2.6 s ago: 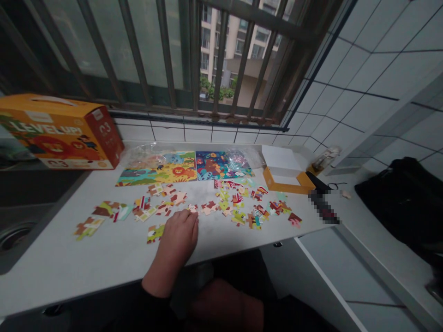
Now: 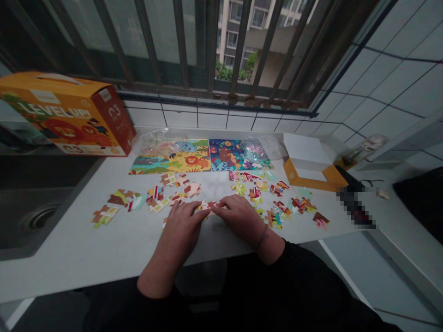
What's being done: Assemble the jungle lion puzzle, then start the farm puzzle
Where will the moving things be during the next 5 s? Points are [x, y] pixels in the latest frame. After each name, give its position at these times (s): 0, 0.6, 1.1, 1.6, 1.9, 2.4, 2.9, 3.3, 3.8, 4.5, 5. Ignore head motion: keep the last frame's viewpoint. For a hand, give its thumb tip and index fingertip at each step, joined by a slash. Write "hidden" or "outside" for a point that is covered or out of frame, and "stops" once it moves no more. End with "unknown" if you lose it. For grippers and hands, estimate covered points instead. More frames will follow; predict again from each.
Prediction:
cow head puzzle piece with pink snout: [204, 208] [210, 212] [210, 223] stops
brown-spotted cow back puzzle piece: [215, 207] [223, 217] stops
cow rump puzzle piece with yellow edge: [176, 198] [176, 198] [176, 198] [176, 198] [176, 198] [176, 198] [176, 198] [181, 200] [181, 205] [182, 208] [184, 209]
left hand: [198, 219]/[210, 212] [205, 221]/[211, 217] [207, 219]/[210, 216] [226, 233]/[228, 224] [227, 232]/[227, 227] [225, 234]/[226, 227] [207, 221]/[208, 214] [183, 203]/[176, 198] [171, 212]/[179, 199] [182, 213]/[176, 207] [182, 216]/[180, 212]
right hand: [218, 213]/[212, 208] [283, 205]/[275, 201] [294, 211]/[287, 206] [294, 210]/[286, 208] [291, 210]/[284, 209] [288, 212]/[282, 210] stops

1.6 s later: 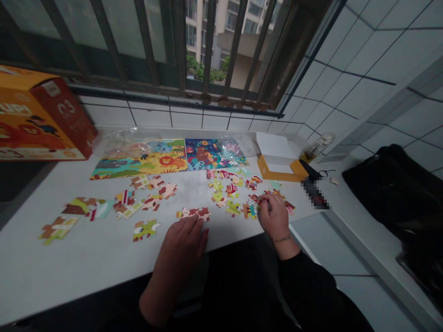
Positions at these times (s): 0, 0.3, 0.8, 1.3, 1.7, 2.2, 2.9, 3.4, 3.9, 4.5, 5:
cow rump puzzle piece with yellow edge: [150, 204] [150, 204] [150, 204] [150, 204] [155, 204] [156, 209] [156, 212] [158, 213] [200, 216] [215, 211] [213, 215]
left hand: [203, 231]/[205, 223] [204, 230]/[204, 225] [202, 232]/[204, 226] [183, 221]/[184, 215] [157, 207]/[149, 202] [143, 217]/[152, 203] [156, 217]/[149, 212] [156, 220]/[153, 217] [200, 219]/[194, 210] [197, 221]/[196, 208] [196, 229]/[208, 220]
right hand: [265, 201]/[259, 201] [262, 202]/[257, 202] [260, 204]/[255, 203] [260, 203]/[255, 202] [260, 203]/[255, 202] [260, 203]/[255, 203] [260, 204]/[255, 202] [260, 204]/[255, 202] [224, 227]/[221, 213] [221, 220]/[216, 212] [220, 221]/[213, 216]

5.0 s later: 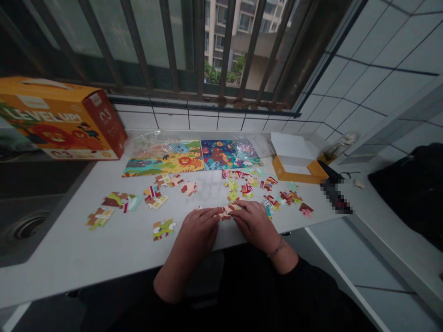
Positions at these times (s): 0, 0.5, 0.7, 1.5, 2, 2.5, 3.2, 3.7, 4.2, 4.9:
pink and brown cow belly puzzle piece: [189, 188] [189, 188] [189, 188] [189, 188] [193, 188] [219, 225] [218, 228] [220, 229] [221, 228] [236, 227]
left hand: [214, 225]/[225, 217] [215, 231]/[225, 219] [219, 233]/[230, 220] [204, 210]/[204, 204] [190, 193]/[187, 188] [209, 234]/[214, 223] [208, 238]/[209, 223] [213, 237]/[215, 226] stops
right hand: [236, 218]/[229, 213] [235, 219]/[227, 215] [235, 220]/[226, 216] [235, 220]/[228, 211] [239, 218]/[236, 212] [239, 220]/[235, 213] [238, 221]/[234, 218] [229, 234]/[229, 223] [227, 234]/[231, 230] [245, 225]/[244, 224]

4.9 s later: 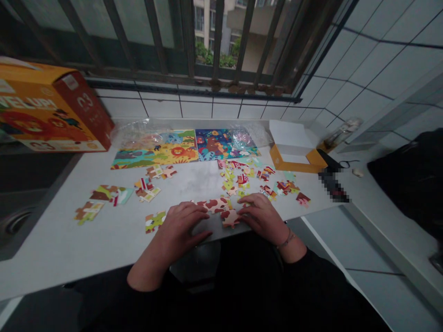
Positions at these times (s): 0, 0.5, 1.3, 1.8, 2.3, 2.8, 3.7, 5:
cow head puzzle piece with pink snout: hidden hidden hidden hidden [191, 210] [190, 206] [187, 199] [181, 202]
brown-spotted cow back puzzle piece: [210, 205] [210, 205] [210, 205] [210, 205] [210, 205] [210, 205] [198, 199] [193, 198]
cow rump puzzle piece with yellow edge: [225, 203] [225, 203] [221, 203] [220, 203] [220, 205] [222, 203] [209, 197] [209, 197]
pink and brown cow belly puzzle piece: [230, 219] [228, 220] [212, 223] [211, 221] [212, 221] [213, 221] [202, 214] [196, 214]
lime green puzzle piece with pink and brown edge: [229, 185] [229, 185] [229, 185] [229, 185] [229, 185] [229, 185] [228, 187] [182, 217]
left hand: [207, 231]/[209, 219] [208, 230]/[210, 220] [192, 215]/[198, 213] [196, 221]/[203, 218] [181, 209]/[188, 206] [211, 239]/[212, 220] [195, 223]/[198, 212] [185, 224]/[186, 212]
right hand: [240, 217]/[238, 215] [238, 217]/[238, 216] [221, 222]/[222, 221] [221, 220]/[219, 218] [230, 215]/[223, 212] [236, 216]/[229, 213] [229, 193]/[232, 184] [197, 224]/[196, 208]

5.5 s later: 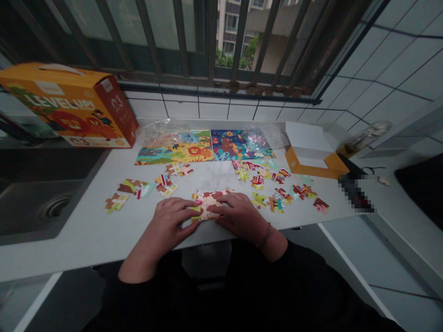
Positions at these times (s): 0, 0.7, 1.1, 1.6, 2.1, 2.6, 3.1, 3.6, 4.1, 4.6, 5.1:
cow hindquarters puzzle piece: [185, 170] [185, 170] [185, 170] [185, 170] [185, 170] [188, 170] [216, 195] [217, 209] [233, 211] [229, 209] [227, 208]
left hand: [197, 221]/[200, 215] [199, 221]/[204, 215] [201, 222]/[203, 216] [201, 220]/[202, 213] [188, 184]/[188, 179] [187, 180]/[189, 167] [210, 201]/[218, 190] [207, 210]/[215, 202] [208, 217]/[216, 210] [215, 219]/[217, 210] [214, 219]/[216, 209]
right hand: [217, 219]/[211, 211] [218, 223]/[210, 215] [218, 223]/[211, 214] [218, 223]/[211, 213] [218, 223]/[211, 215] [217, 224]/[211, 212] [229, 200]/[228, 186] [225, 215]/[216, 197] [233, 224]/[233, 205] [233, 203]/[236, 203] [231, 203]/[234, 207]

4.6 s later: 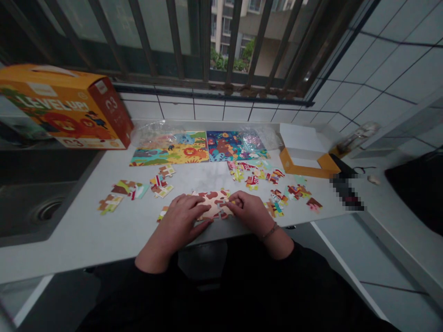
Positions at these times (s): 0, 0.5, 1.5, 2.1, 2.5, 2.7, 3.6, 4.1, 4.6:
green puzzle piece with hooves and white flowers: [162, 214] [162, 214] [162, 214] [162, 214] [162, 214] [162, 214] [173, 222] [224, 219] [209, 223]
left hand: [209, 219]/[211, 211] [209, 219]/[211, 210] [213, 216]/[223, 213] [210, 217]/[222, 211] [211, 220]/[222, 213] [206, 220]/[216, 211] [171, 230]/[171, 216] [220, 228]/[220, 219] [203, 232]/[202, 220]
right hand: [228, 203]/[230, 203] [225, 203]/[229, 207] [269, 198]/[268, 200] [255, 205]/[255, 202] [255, 196]/[255, 198] stops

